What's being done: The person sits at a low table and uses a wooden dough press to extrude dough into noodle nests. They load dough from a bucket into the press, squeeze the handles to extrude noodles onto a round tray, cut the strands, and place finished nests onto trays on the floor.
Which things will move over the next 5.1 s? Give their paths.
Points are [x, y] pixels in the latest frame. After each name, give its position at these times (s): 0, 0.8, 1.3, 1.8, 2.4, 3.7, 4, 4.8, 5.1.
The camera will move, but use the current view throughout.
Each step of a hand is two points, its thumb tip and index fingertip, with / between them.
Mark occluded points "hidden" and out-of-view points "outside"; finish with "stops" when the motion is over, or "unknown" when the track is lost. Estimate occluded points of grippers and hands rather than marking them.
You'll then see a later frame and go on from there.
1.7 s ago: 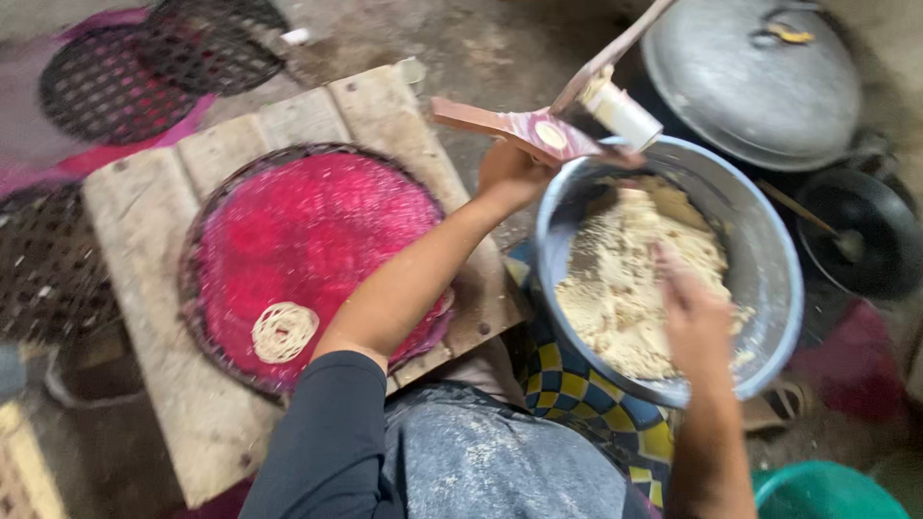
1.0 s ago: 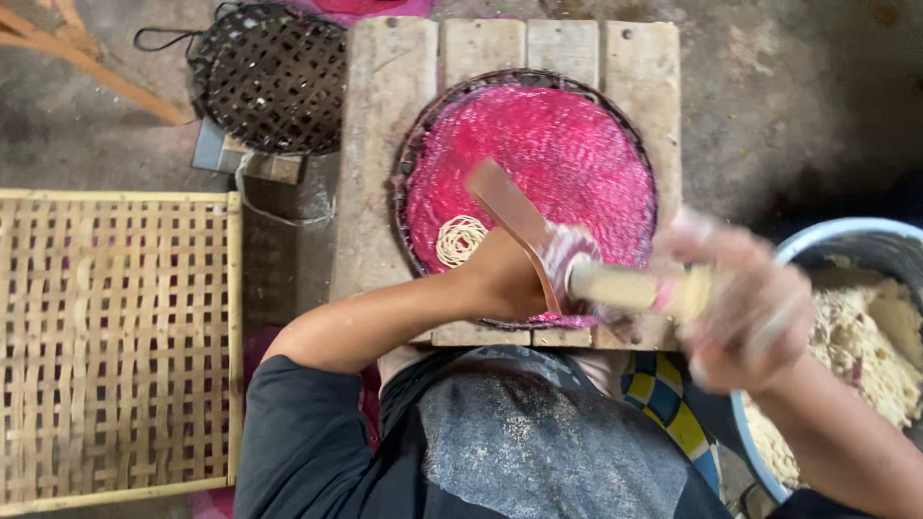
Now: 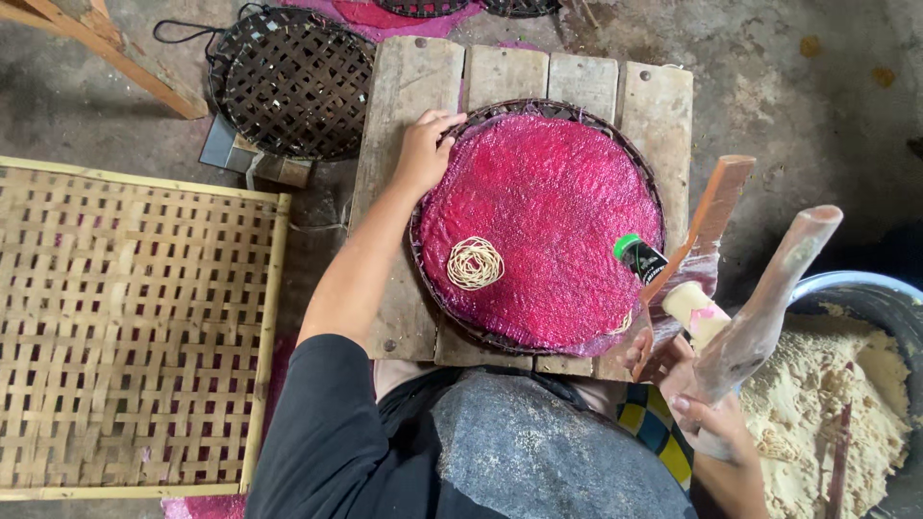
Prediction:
wooden dough press body with green-tipped barrel: [681, 283] [602, 270] [551, 273] [531, 252] [544, 229] [513, 182] [505, 178] [521, 152] [528, 143]
wooden press handle with white plunger: [743, 339] [670, 298] [623, 251] [574, 233] [586, 213] [555, 156] [539, 155] [551, 134] [562, 131]
round woven tray with pink mesh liner: [538, 228] [554, 217] stops
left hand: [453, 134]/[471, 108] [450, 241]/[449, 202] [470, 172]/[511, 148] [455, 154]/[465, 150] [463, 131]/[480, 133] [407, 76]/[441, 84] [404, 86]/[434, 94] [449, 61]/[499, 80] [477, 123]/[504, 139]
right hand: [670, 429]/[686, 402] [646, 367]/[598, 327] [662, 283]/[622, 290] [612, 267]/[602, 301] [618, 244]/[629, 287] [587, 178]/[582, 228] [570, 173]/[588, 232] [584, 155]/[580, 184] [592, 152]/[584, 171]

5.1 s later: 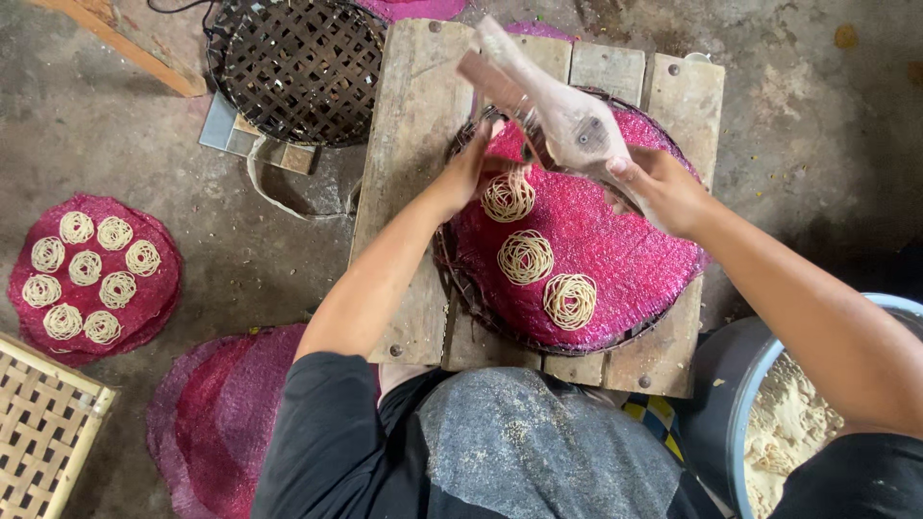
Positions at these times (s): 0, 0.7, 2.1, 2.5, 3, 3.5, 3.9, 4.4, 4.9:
wooden dough press body with green-tipped barrel: [545, 144] [562, 113] [588, 79] [615, 130] [633, 124] [647, 121] [660, 117] [710, 91] [562, 370]
wooden press handle with white plunger: [583, 133] [596, 87] [625, 67] [655, 111] [659, 104] [677, 102] [688, 103] [746, 90] [623, 434]
left hand: [491, 121]/[519, 136] outside/[485, 5] [531, 53]/[535, 63] [528, 16]/[593, 10] outside/[586, 30] outside/[603, 26] [626, 22]/[669, 91] [619, 97]/[616, 50] [590, 414]/[616, 396]
right hand: [615, 159]/[603, 176] [624, 105]/[630, 161] [646, 92]/[637, 104] [688, 137]/[655, 174] [681, 128]/[678, 172] [697, 130]/[689, 159] [715, 123]/[706, 155] [760, 124]/[734, 123] [659, 459]/[690, 379]

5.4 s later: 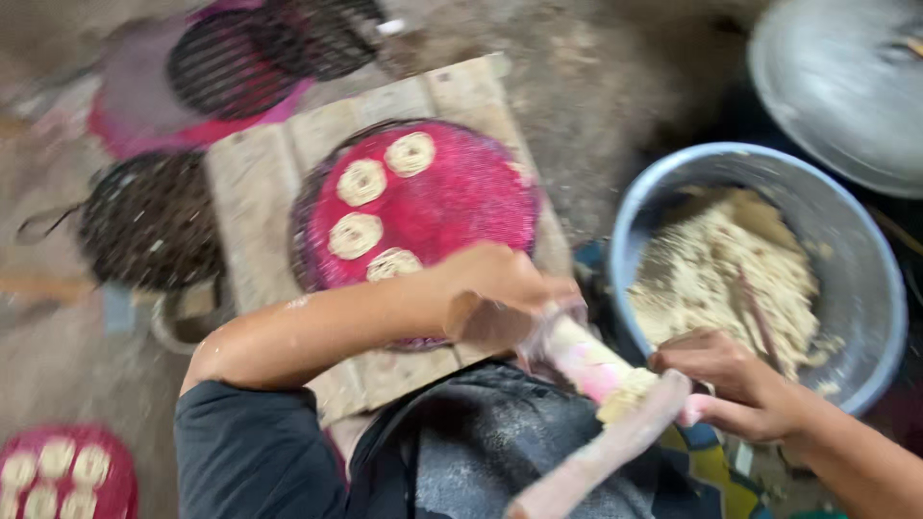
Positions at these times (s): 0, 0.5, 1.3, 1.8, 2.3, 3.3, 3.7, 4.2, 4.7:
wooden dough press body with green-tipped barrel: [545, 329] [664, 297] [670, 271] [671, 284] [612, 243] [678, 248] [674, 245] [676, 247] [668, 275]
wooden press handle with white plunger: [635, 418] [806, 292] [741, 211] [742, 215] [694, 211] [752, 207] [748, 204] [750, 211] [770, 265]
reddish-brown wooden spatula: [754, 314] [754, 314] hidden hidden hidden [757, 314] [715, 312] [690, 400] [803, 319]
left hand: [535, 354]/[564, 310] [658, 323]/[673, 330] [673, 308]/[666, 230] [667, 323]/[684, 224] [622, 277]/[626, 260] [704, 269]/[703, 223] [701, 264]/[698, 220] [696, 264]/[697, 227] [693, 304]/[719, 250]
right hand: [688, 417]/[679, 396] [858, 284]/[881, 262] [761, 262]/[779, 256] [730, 249]/[744, 242] [745, 326]/[739, 312] [742, 324]/[774, 329] [735, 339]/[730, 329] [716, 431]/[700, 406] [792, 325]/[789, 315]

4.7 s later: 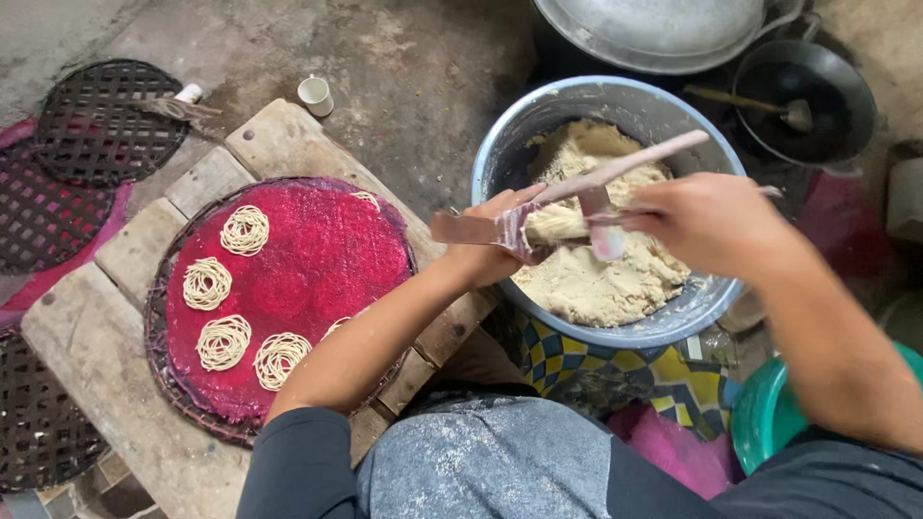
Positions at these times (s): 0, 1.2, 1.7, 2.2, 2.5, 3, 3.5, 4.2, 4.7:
wooden dough press body with green-tipped barrel: [519, 231] [533, 201] [539, 196] [523, 137] [447, 172] [278, 354] [233, 315] [223, 259] [207, 256]
wooden press handle with white plunger: [594, 185] [606, 163] [608, 155] [560, 62] [515, 68] [298, 327] [235, 271] [230, 217] [212, 216]
reddish-brown wooden spatula: [635, 223] [636, 210] [645, 214] [584, 208] [604, 226] stops
left hand: [550, 247]/[550, 188] [563, 225]/[564, 181] [556, 217]/[562, 162] [532, 140]/[491, 78] [470, 203]/[485, 189] [316, 360]/[291, 335] [284, 331]/[262, 284] [51, 255]/[56, 248] [32, 242]/[48, 232]
right hand: [633, 230]/[630, 220] [585, 201]/[575, 190] [611, 224]/[599, 208] [592, 233]/[591, 198] [590, 174]/[637, 84] [314, 363]/[273, 368] [269, 259]/[244, 258] [284, 211]/[331, 227] [266, 212]/[320, 236]

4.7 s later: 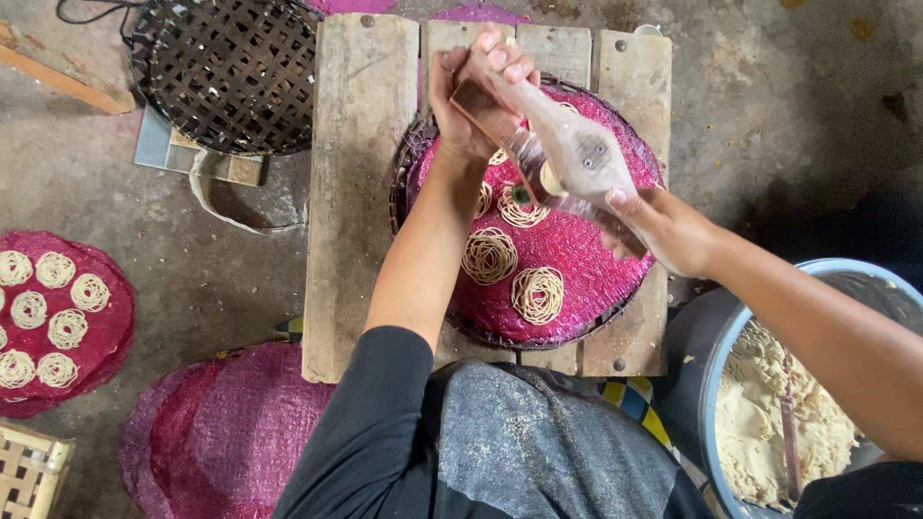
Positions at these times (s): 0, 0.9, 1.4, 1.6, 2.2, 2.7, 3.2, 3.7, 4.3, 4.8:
wooden dough press body with green-tipped barrel: [542, 176] [595, 148] [713, 224] [700, 239] [534, 271] [527, 266] [538, 250] [537, 235] [565, 280] [577, 277]
wooden press handle with white plunger: [587, 154] [647, 146] [777, 269] [773, 280] [588, 246] [566, 240] [572, 224] [574, 218] [613, 259] [612, 259]
left hand: [460, 41]/[483, 49] [495, 174]/[493, 126] [417, 268]/[394, 256] [395, 198]/[381, 182] [413, 136]/[479, 138] [401, 161]/[441, 179] [411, 146]/[449, 165] [471, 188]/[496, 191] [467, 182]/[529, 173] [489, 157]/[518, 191]
right hand: [619, 189]/[609, 233] [670, 189]/[642, 195] [783, 332]/[683, 274] [779, 348]/[679, 289] [624, 263]/[595, 292] [598, 256]/[618, 307] [602, 244]/[619, 283] [605, 251]/[597, 252] [658, 273]/[628, 306] [641, 287]/[641, 318]

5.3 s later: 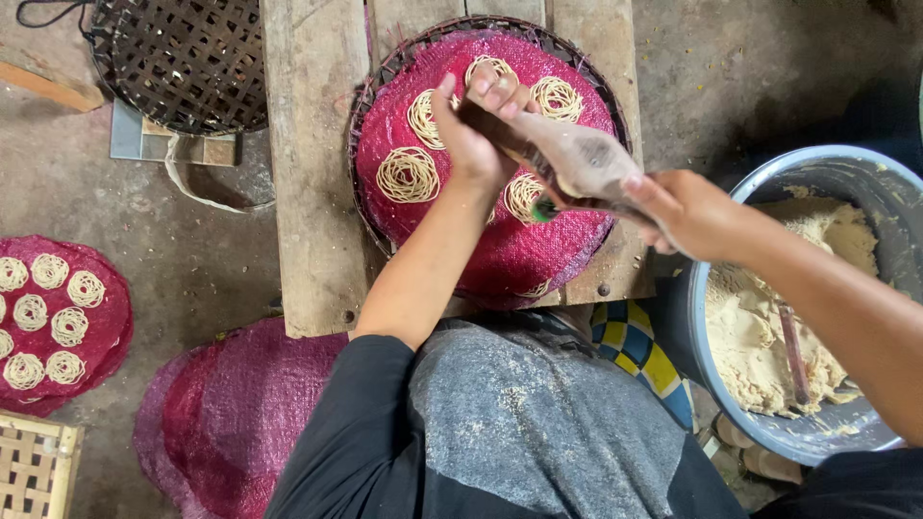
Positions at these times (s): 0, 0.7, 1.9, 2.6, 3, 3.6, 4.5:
wooden dough press body with green-tipped barrel: [560, 185] [580, 146] [529, 246] [560, 230] [562, 220] [662, 208] [727, 197]
wooden press handle with white plunger: [591, 159] [613, 127] [558, 226] [588, 212] [595, 211] [702, 207] [759, 204]
left hand: [448, 70]/[480, 99] [517, 125]/[517, 118] [429, 146]/[462, 170] [461, 134]/[485, 157] [498, 169]/[526, 189] [485, 278]/[507, 241] [367, 236]/[343, 213]
right hand: [624, 181]/[634, 222] [644, 158]/[628, 166] [599, 253]/[597, 255] [629, 236]/[634, 244] [633, 240]/[626, 237] [726, 260]/[676, 252] [772, 251]/[700, 244]

